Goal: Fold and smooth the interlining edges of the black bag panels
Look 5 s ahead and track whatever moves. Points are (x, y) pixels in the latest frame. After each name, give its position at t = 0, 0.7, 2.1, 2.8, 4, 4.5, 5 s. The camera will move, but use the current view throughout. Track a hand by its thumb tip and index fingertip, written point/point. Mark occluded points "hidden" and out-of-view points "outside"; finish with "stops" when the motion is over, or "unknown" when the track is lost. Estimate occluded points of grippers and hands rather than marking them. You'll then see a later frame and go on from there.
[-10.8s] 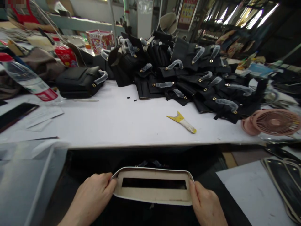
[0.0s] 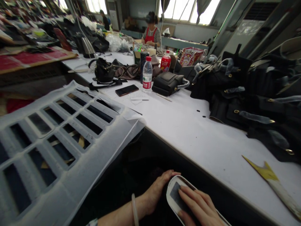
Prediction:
black bag body with beige rim: (186, 181) (190, 187) (197, 190) (209, 205) hidden hidden (204, 202)
oblong base panel with beige border and grey strip: hidden (203, 219) (206, 218) outside hidden outside outside
left hand: (169, 172)/(178, 175) (170, 176)/(178, 174) (179, 184)/(181, 175) (176, 181)/(180, 171) unknown

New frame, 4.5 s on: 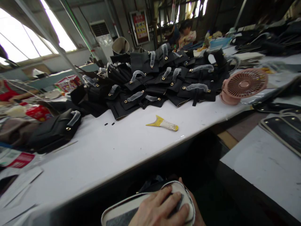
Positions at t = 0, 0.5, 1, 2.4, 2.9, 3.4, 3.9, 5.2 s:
black bag body with beige rim: hidden (149, 186) (158, 225) (152, 194) (146, 192) (145, 192) (145, 191) (149, 195)
oblong base panel with beige border and grey strip: (147, 210) (146, 216) outside (147, 217) (145, 215) (145, 215) (148, 210) (150, 215)
left hand: outside/(190, 206) (181, 219)/(186, 208) (175, 193)/(182, 187) (180, 188)/(187, 190) (181, 186)/(186, 187) (181, 186)/(188, 188) (181, 188)/(188, 190) (181, 195)/(187, 190)

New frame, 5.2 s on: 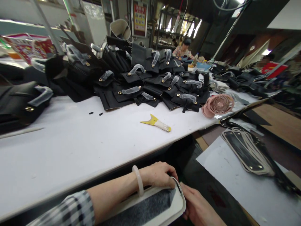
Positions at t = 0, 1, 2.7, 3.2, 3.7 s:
black bag body with beige rim: (143, 190) (134, 199) (133, 191) (133, 193) hidden
oblong base panel with beige border and grey strip: (143, 209) (133, 216) (139, 208) (141, 208) (142, 208)
left hand: (175, 187)/(177, 183) (162, 185)/(172, 169) (149, 194)/(155, 179) unknown
right hand: (179, 183)/(174, 192) (168, 183)/(163, 188) (132, 178)/(137, 185) (131, 179)/(137, 187) unknown

